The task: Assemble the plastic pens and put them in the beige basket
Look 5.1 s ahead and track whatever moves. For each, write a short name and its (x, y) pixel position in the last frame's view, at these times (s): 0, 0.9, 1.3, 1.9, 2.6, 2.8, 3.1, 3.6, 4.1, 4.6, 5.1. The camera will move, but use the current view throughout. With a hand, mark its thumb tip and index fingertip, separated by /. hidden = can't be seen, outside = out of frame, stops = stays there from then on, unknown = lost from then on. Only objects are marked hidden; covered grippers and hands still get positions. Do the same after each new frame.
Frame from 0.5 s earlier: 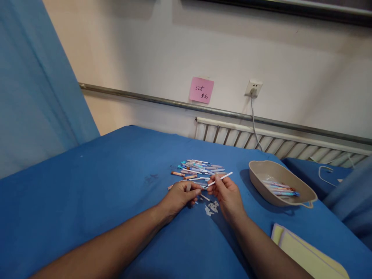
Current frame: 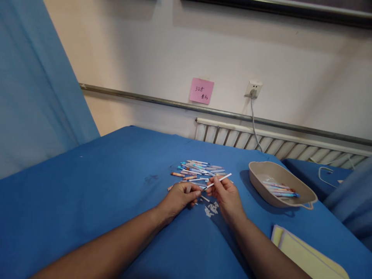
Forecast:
white pen refill: (217, 181) (213, 185) (215, 184) (220, 179) (217, 182) (213, 184) (207, 185) (204, 195) (204, 188) (180, 165) (179, 164)
translucent pen grip section: hidden hidden hidden hidden (197, 196) (196, 203) (197, 206) (197, 207) (185, 189) (176, 175) (174, 176)
left hand: (204, 192)/(202, 192) (201, 188)/(199, 193) (200, 186)/(202, 191) (198, 183)/(202, 195) (202, 190)/(206, 199) (203, 194)/(208, 202) (204, 195)/(208, 200) (204, 196)/(209, 202) (204, 191)/(205, 197) (181, 170)/(182, 171) (180, 170)/(180, 171)
right hand: (216, 179)/(212, 180) (205, 186)/(201, 187) (208, 184)/(203, 186) (216, 178)/(211, 181) (211, 182)/(206, 187) (209, 184)/(204, 191) (209, 185)/(202, 187) (211, 183)/(209, 185) (213, 180)/(209, 184) (224, 173)/(222, 177) (220, 183)/(220, 188)

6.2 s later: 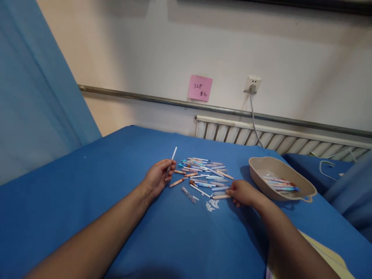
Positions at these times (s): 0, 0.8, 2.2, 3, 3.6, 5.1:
white pen refill: (173, 157) (172, 161) (169, 160) (199, 182) (199, 188) (187, 170)
orange pen barrel: (221, 197) hidden hidden (212, 174) (209, 179) hidden
left hand: (174, 163)/(175, 164) (173, 165)/(175, 166) (169, 165)/(171, 166) (196, 186)/(193, 193) (198, 189)/(198, 194) (185, 172)/(184, 175)
right hand: (227, 192)/(231, 195) (194, 206)/(195, 183) (169, 190)/(170, 188) (215, 175)/(214, 183) (206, 185)/(207, 188) (204, 195)/(198, 191)

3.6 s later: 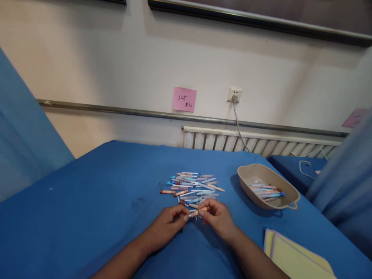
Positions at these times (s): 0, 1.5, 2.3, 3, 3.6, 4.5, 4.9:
white pen refill: (192, 214) (177, 194) (184, 201) (190, 204) (195, 207) stops
translucent pen barrel: (181, 225) (181, 225) (181, 225) (213, 197) (212, 197) (206, 207) (208, 208)
orange pen barrel: (201, 211) hidden hidden (205, 225) stops
left hand: (191, 216)/(191, 221) (176, 197)/(175, 200) (184, 204)/(181, 210) (187, 208)/(184, 212) (189, 214)/(186, 218) (188, 211)/(183, 207) (188, 211)/(185, 206)
right hand: (199, 211)/(201, 212) (198, 220)/(191, 216) (196, 214)/(195, 209) (211, 195)/(213, 189) (210, 195)/(214, 189) (201, 208)/(204, 204) (201, 210)/(204, 207)

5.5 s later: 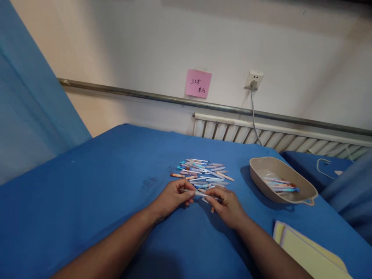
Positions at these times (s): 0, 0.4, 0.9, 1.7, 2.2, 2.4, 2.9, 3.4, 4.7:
white pen refill: (201, 194) (200, 192) (200, 194) (202, 189) (201, 187) (202, 190) (203, 187) (206, 190) (265, 162)
translucent pen grip section: (196, 192) (196, 192) (197, 194) (198, 189) (192, 186) (196, 190) (196, 186) (201, 194) (258, 164)
translucent pen barrel: (213, 198) (213, 197) (213, 196) (220, 190) (221, 189) (219, 191) (220, 190) (220, 181) (283, 155)
left hand: (197, 193)/(194, 192) (195, 185)/(192, 194) (197, 196)/(192, 194) (195, 184)/(191, 195) (197, 190)/(195, 183) (194, 185)/(189, 193) (196, 189)/(193, 187) (200, 202)/(194, 197) unknown
right hand: (207, 199)/(203, 198) (208, 197)/(204, 195) (209, 198)/(204, 197) (210, 190)/(211, 189) (212, 188)/(213, 187) (210, 191)/(211, 189) (212, 190)/(215, 186) (213, 185)/(214, 181) (267, 157)/(281, 151)

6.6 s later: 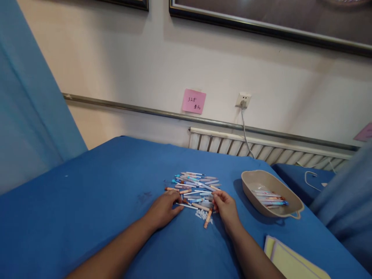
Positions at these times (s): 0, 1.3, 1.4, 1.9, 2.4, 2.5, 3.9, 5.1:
white pen refill: (189, 206) (197, 207) (204, 203) (210, 201) (208, 202) (208, 202) (207, 204) (207, 206)
left hand: (183, 207)/(183, 205) (181, 200)/(184, 197) (175, 205)/(178, 205) (181, 209)/(179, 211) (189, 209)/(184, 209) (189, 210)/(185, 209) (188, 211)/(184, 210) (187, 202)/(187, 199)
right hand: (214, 192)/(213, 195) (201, 208)/(198, 212) (204, 204)/(202, 211) (206, 199)/(205, 203) (205, 201)/(204, 203) (205, 201)/(203, 203) (204, 203)/(202, 206) (199, 205)/(198, 206)

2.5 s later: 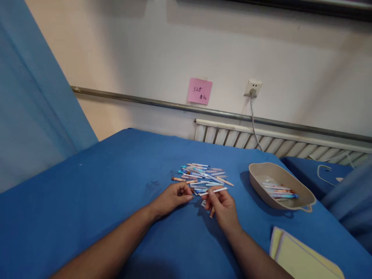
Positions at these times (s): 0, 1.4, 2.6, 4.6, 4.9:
white pen refill: (213, 191) (212, 193) (212, 195) (229, 182) (229, 184)
left hand: (195, 198)/(190, 198) (194, 200)/(189, 198) (192, 191)/(192, 188) unknown
right hand: (210, 190)/(208, 193) (209, 192)/(207, 195) (205, 194)/(203, 195) (221, 178)/(219, 180) (219, 180)/(218, 183)

